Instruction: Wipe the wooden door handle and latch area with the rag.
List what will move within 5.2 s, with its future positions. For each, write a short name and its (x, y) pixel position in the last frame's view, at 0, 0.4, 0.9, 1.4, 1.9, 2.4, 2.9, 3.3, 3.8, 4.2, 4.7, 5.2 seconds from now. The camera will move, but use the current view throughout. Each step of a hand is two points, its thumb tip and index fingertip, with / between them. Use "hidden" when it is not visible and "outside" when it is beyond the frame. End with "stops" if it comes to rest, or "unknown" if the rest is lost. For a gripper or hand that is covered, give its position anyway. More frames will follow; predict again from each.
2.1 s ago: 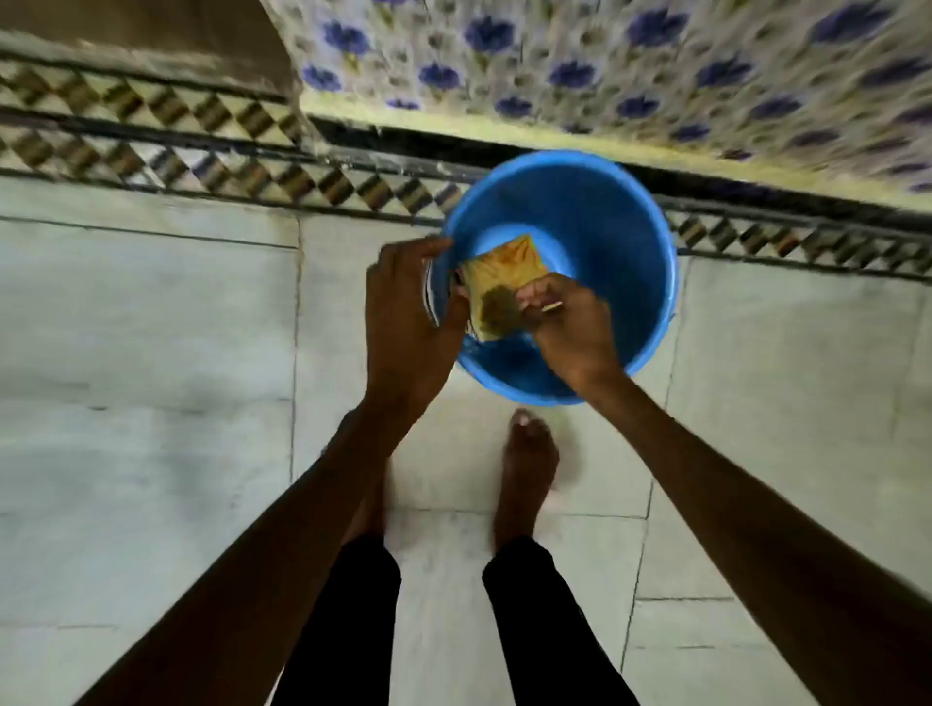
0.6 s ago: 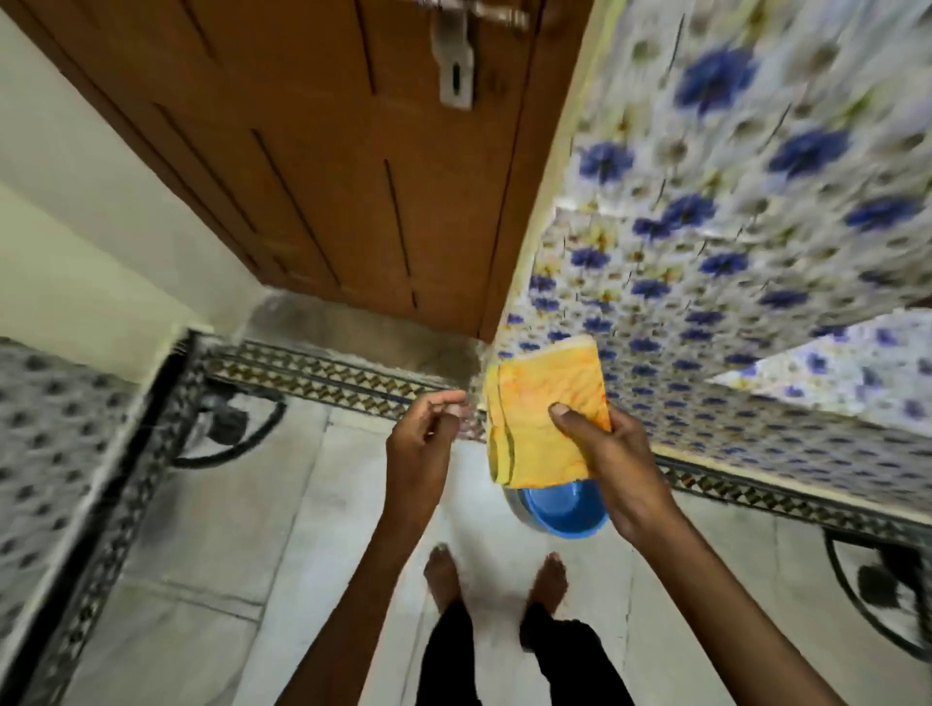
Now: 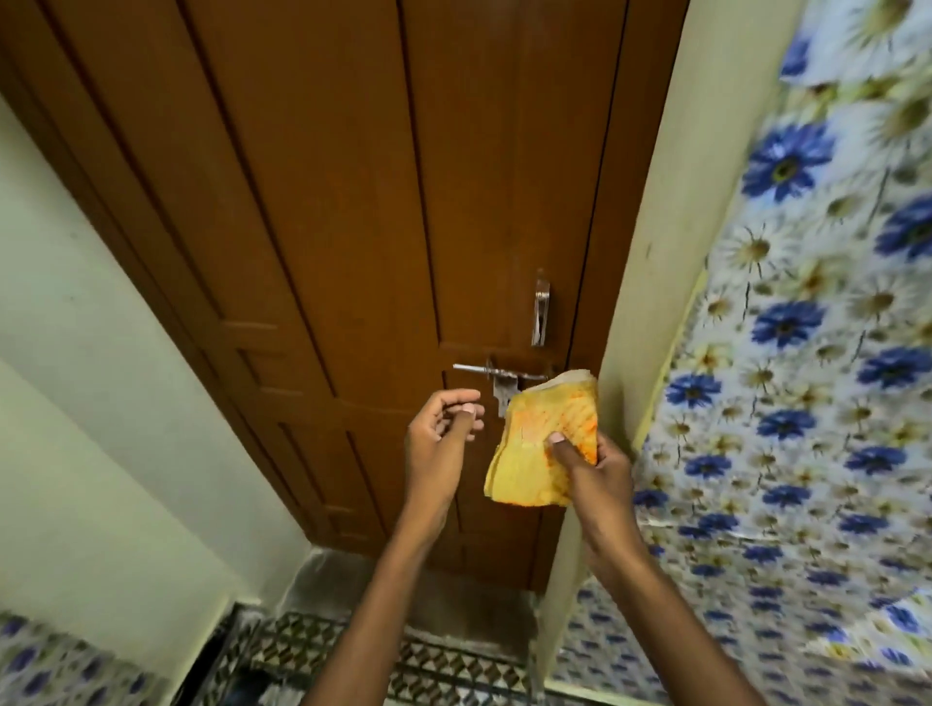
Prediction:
yellow rag: (543, 440) (567, 348) (555, 305) (548, 305) (545, 309) (547, 311) (550, 341) (550, 338) (550, 337) (547, 331) (549, 338) (530, 328)
left hand: (468, 407)/(478, 396) (484, 301)/(486, 280) (495, 276)/(495, 236) stops
right hand: (555, 433)/(560, 417) (571, 342)/(593, 332) (533, 349)/(549, 296) (524, 337)/(540, 290) (525, 338)/(537, 305) (524, 340)/(537, 304) (555, 343)/(574, 317) (536, 331)/(568, 311) (556, 328)/(553, 299) (545, 334)/(551, 303) (567, 326)/(565, 307) (540, 295)/(531, 289)

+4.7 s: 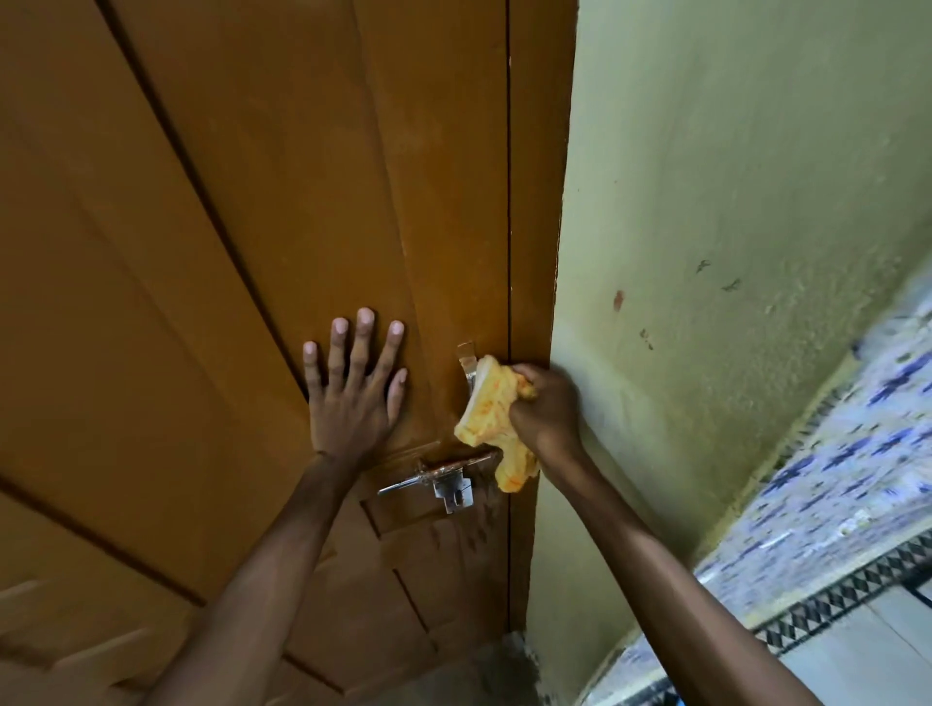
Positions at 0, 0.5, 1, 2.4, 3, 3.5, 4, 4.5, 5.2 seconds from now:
yellow rag: (497, 418) (478, 420) (484, 435) (478, 431) (481, 394) (509, 419) (509, 393) (497, 365) (509, 467)
right hand: (516, 398)/(501, 374) (475, 377)/(461, 372) (467, 421)/(477, 393) (481, 470)/(496, 415) (446, 405)/(440, 398) (463, 442)/(464, 417) (454, 425)/(447, 397) (466, 409)/(440, 380) (505, 459)/(517, 434)

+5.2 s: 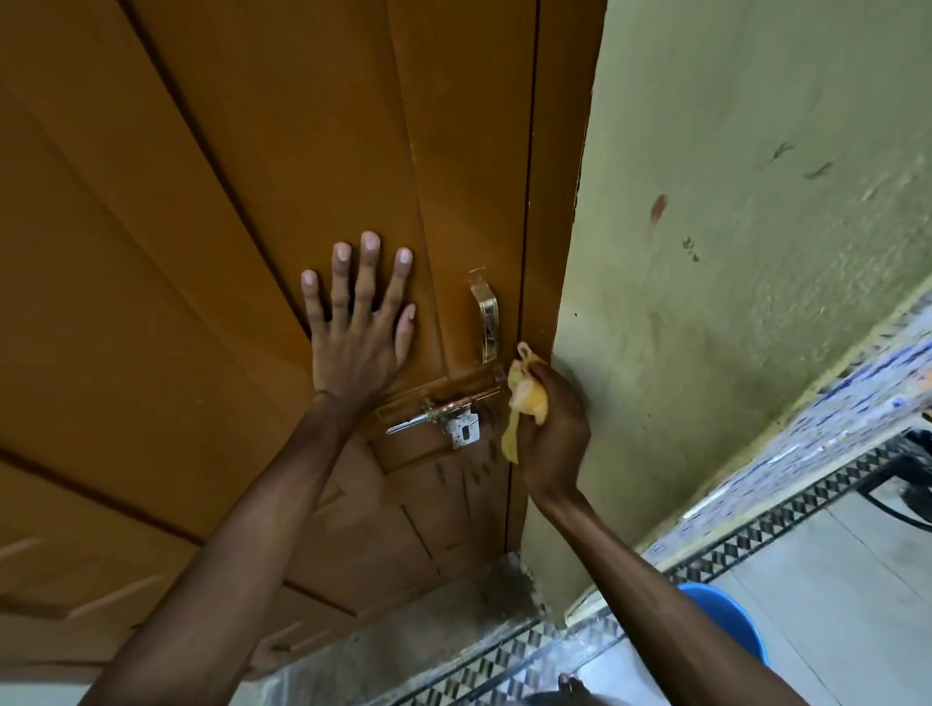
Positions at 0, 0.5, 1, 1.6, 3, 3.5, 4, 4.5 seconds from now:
yellow rag: (524, 399) (462, 419) (474, 413) (458, 418) (482, 430) (430, 430) (422, 419) (427, 422)
left hand: (406, 300)/(389, 248) (407, 299)/(392, 248) (406, 299)/(394, 249) (406, 300)/(392, 247) (405, 300)/(391, 248) (371, 325)/(383, 273) stops
right hand: (521, 391)/(531, 365) (437, 453)/(429, 406) (478, 442)/(461, 393) (449, 440)/(447, 396) (489, 454)/(483, 405) (428, 455)/(402, 422) (421, 456)/(420, 412) (415, 465)/(412, 411)

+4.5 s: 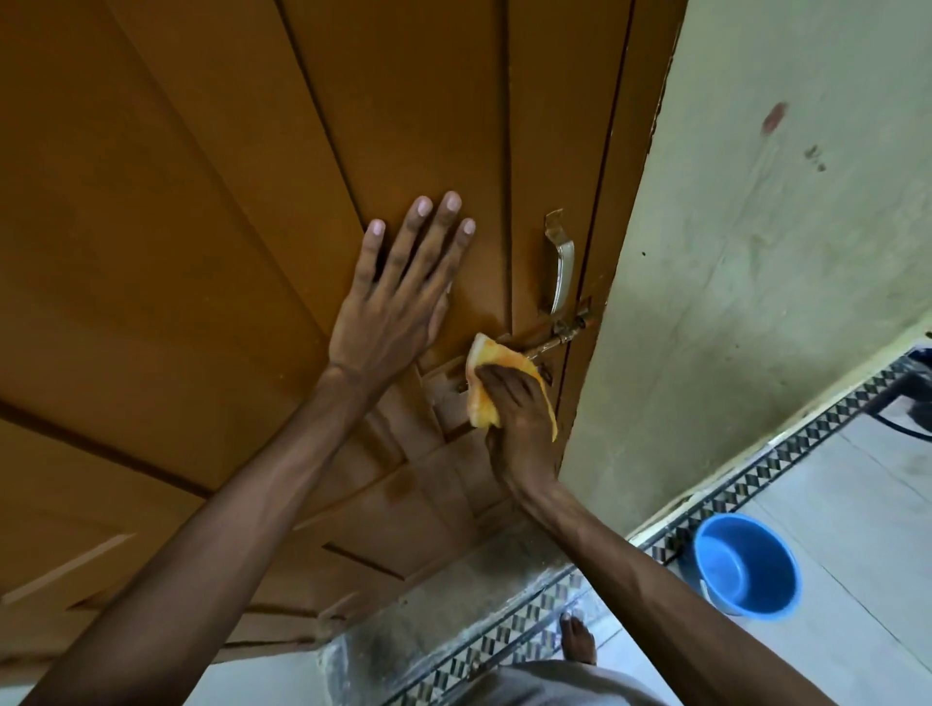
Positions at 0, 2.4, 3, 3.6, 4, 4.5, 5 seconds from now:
yellow rag: (499, 378) (501, 392) (560, 433) (626, 417) (577, 408) (556, 417) (557, 420)
metal door latch hasp: (520, 385) (520, 385) (520, 385) (526, 385) (552, 405) (555, 413) (551, 418)
left hand: (450, 283)/(472, 224) (450, 279)/(463, 213) (462, 307)/(461, 256) (523, 415)/(517, 404) (542, 420)/(540, 424) (462, 395)/(465, 390) (468, 412)/(464, 394)
right hand: (492, 422)/(483, 370) (527, 384)/(513, 377) (575, 405)/(564, 408) (632, 373)/(622, 371) (585, 347)/(552, 373) (540, 373)/(532, 390) (526, 393)/(524, 402)

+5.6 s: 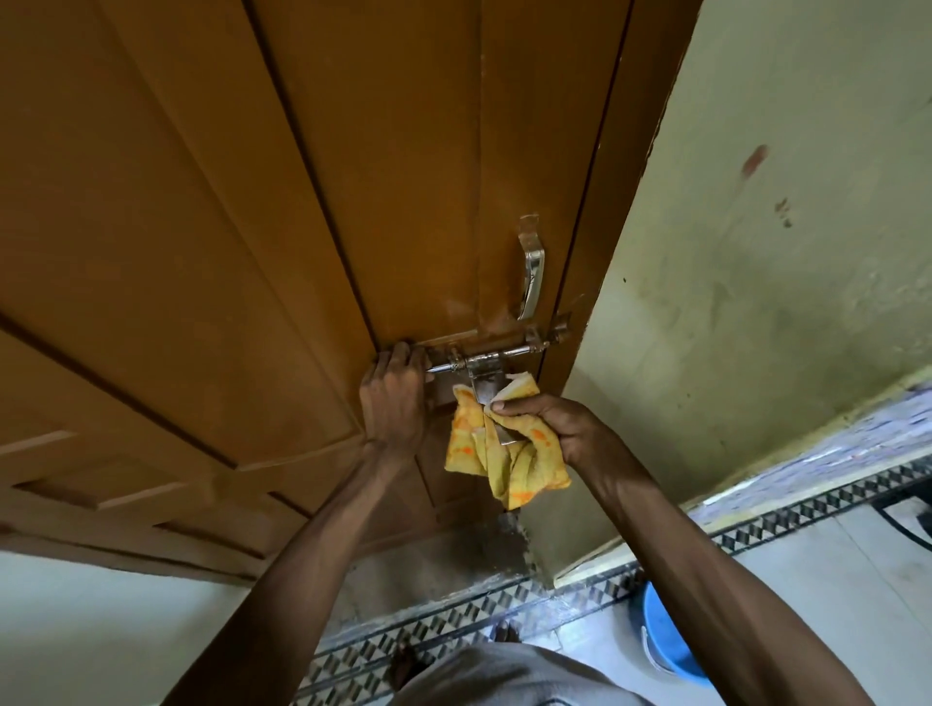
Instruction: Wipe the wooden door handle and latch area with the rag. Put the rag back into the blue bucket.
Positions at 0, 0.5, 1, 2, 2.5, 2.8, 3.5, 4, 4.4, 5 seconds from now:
yellow rag: (507, 441) (523, 445) (507, 424) (534, 481) (515, 440) (478, 378) (457, 349) (517, 318) (515, 347) (605, 608)
metal door latch hasp: (494, 408) (492, 394) (493, 409) (496, 399) (482, 388) stops
left hand: (417, 400)/(416, 375) (419, 404)/(416, 376) (414, 397)/(416, 376) (416, 400)/(417, 377) (404, 387)/(415, 365) (356, 375)/(364, 341) (369, 326)/(353, 269) (402, 247)/(384, 177) (404, 249)/(385, 178) (577, 555)/(576, 549)
right hand: (493, 415)/(487, 414) (486, 402)/(491, 417) (488, 410)/(479, 387) (502, 441)/(510, 436) (516, 396)/(529, 396) (439, 396)/(425, 367) (455, 364)/(459, 315) (498, 316)/(542, 303) (510, 318)/(535, 321) (650, 502)/(588, 523)

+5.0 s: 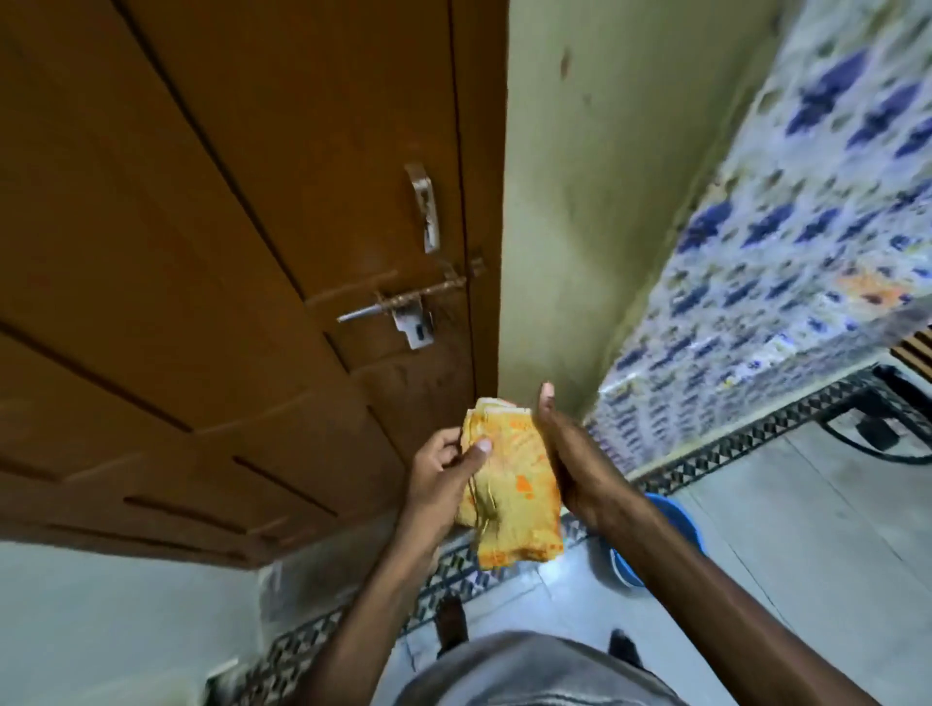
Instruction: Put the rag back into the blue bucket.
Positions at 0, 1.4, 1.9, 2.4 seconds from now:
yellow rag: (511, 482) (784, 534) (691, 564) (648, 545)
left hand: (486, 443)/(485, 438) (740, 561)/(735, 560) (676, 542)/(685, 558) (635, 545)/(628, 550)
right hand: (540, 386)/(497, 418) (825, 512)/(777, 524) (721, 580)/(685, 553) (656, 541)/(653, 539)

